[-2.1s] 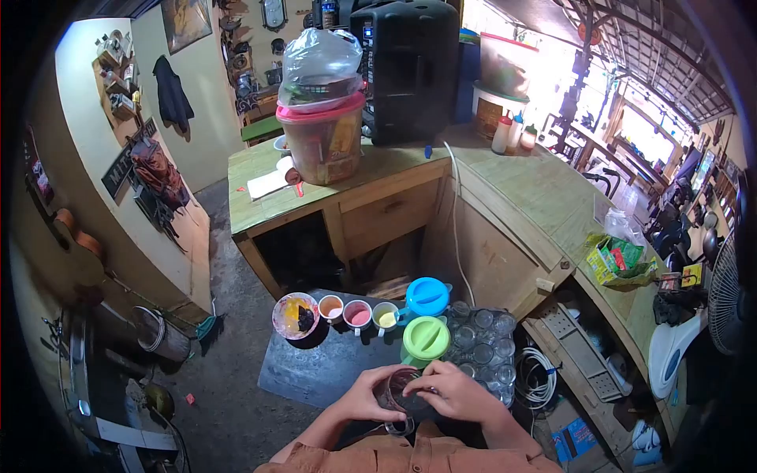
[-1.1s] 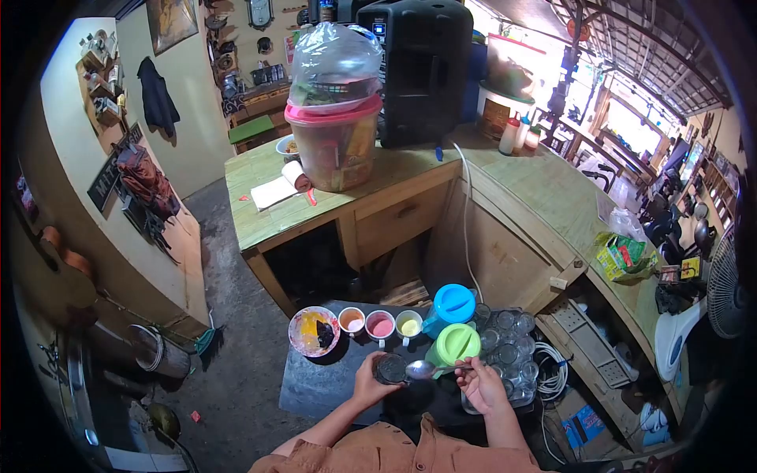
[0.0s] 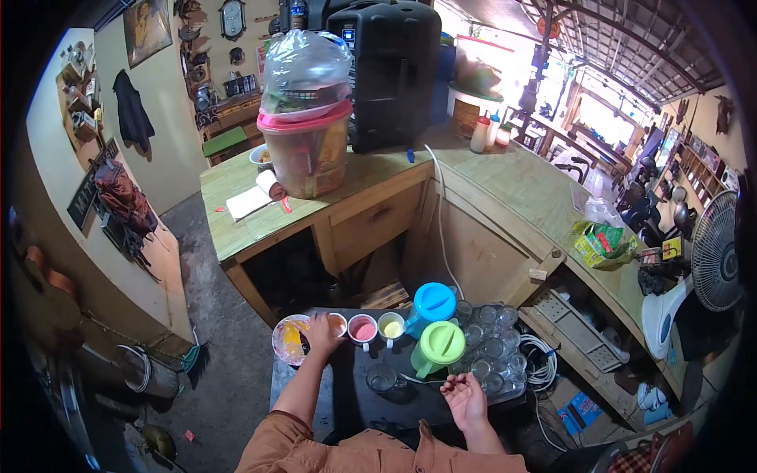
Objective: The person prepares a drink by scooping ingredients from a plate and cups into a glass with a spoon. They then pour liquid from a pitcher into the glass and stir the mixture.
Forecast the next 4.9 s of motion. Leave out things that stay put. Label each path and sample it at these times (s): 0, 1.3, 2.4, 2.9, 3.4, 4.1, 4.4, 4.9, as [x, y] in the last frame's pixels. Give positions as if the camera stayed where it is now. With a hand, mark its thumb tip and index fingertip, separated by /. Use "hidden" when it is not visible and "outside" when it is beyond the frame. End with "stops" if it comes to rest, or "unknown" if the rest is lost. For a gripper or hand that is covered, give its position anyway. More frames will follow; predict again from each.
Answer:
metal spoon: [420, 381] [379, 394] [393, 380] [398, 370] [379, 389] [380, 393] stops
white cup with orange-brown contents: [335, 325] [369, 386] [345, 376] [349, 375] [362, 378] [367, 385] stops
left hand: [345, 339]/[326, 312] [378, 400]/[351, 355] [358, 388]/[328, 349] [362, 388]/[334, 347] [374, 392]/[348, 347] [380, 398]/[354, 353] stops
right hand: [470, 373]/[461, 379] [394, 399]/[393, 398] [408, 388]/[405, 388] [428, 381]/[418, 384] [400, 389]/[394, 391] [395, 395]/[391, 396] [397, 399]/[392, 398] [399, 401]/[395, 400]

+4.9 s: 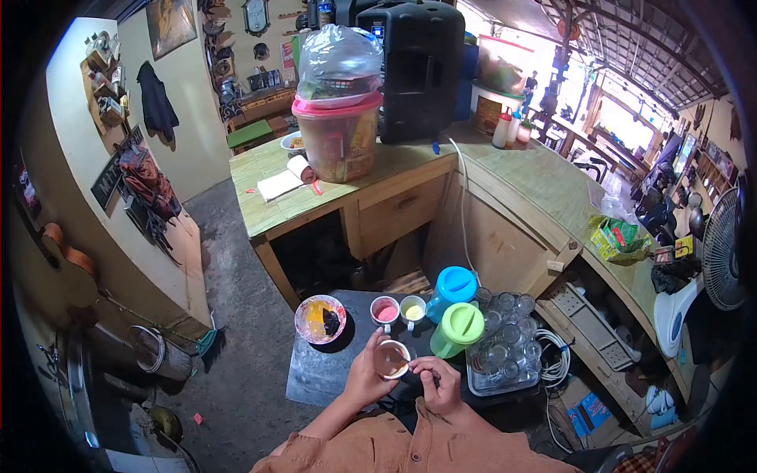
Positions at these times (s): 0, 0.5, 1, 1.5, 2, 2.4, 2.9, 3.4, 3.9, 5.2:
metal spoon: [405, 364] [405, 364] [415, 357] [414, 360] [413, 362] [437, 361] [426, 356] [382, 341] [352, 349] [369, 348]
white cup with orange-brown contents: [392, 359] [394, 357] [392, 354] [359, 347] [359, 326] [360, 308] stops
green plastic pitcher: [458, 328] [458, 328] [458, 328] [458, 328] [458, 328] [458, 328] [458, 328] [458, 328] [458, 327] [441, 369]
left hand: [402, 377]/[379, 328] [406, 372]/[377, 327] [407, 369]/[378, 324] [373, 359]/[339, 319] [369, 334]/[347, 303] [371, 316]/[352, 286] [375, 331]/[358, 300] [389, 347]/[399, 354] [359, 353]/[368, 360] [373, 352]/[383, 362]
right hand: [422, 369]/[418, 370] [419, 372]/[417, 373] [445, 355]/[433, 361] [428, 365]/[425, 365] [427, 373]/[424, 373] [470, 367]/[457, 368] [460, 365]/[450, 362] [429, 358]/[426, 352] [470, 327]/[448, 336] [445, 364]/[465, 360]

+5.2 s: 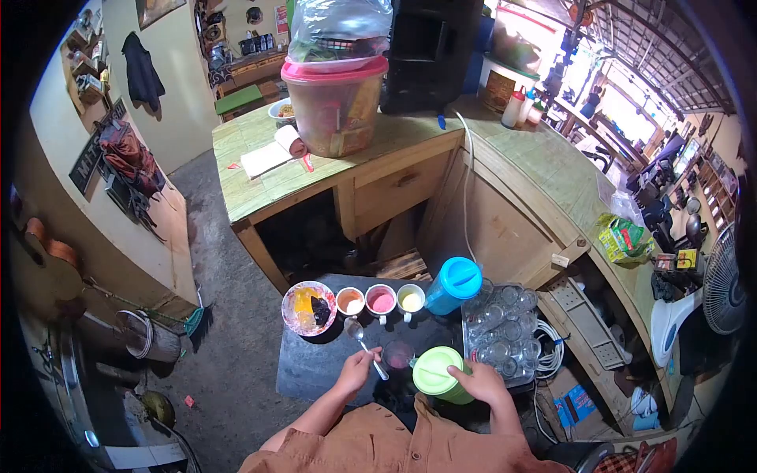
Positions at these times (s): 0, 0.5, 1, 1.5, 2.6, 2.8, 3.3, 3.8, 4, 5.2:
metal spoon: [364, 346] [367, 345] [368, 343] [401, 337] [408, 362] [397, 363] stops
green plastic pitcher: [442, 374] [449, 364] [453, 332] stops
left hand: [369, 351]/[379, 361] [373, 351]/[382, 361] [375, 353]/[384, 363] [409, 352]/[417, 359] [401, 378]/[385, 332] [402, 380]/[377, 336] [400, 384]/[392, 346] [399, 384]/[394, 353] stops
right hand: [447, 370]/[465, 361] [464, 362]/[461, 365] [475, 334]/[466, 339] [406, 371]/[401, 372] [417, 360]/[417, 355] [404, 362]/[405, 358] [396, 367]/[396, 363] stops

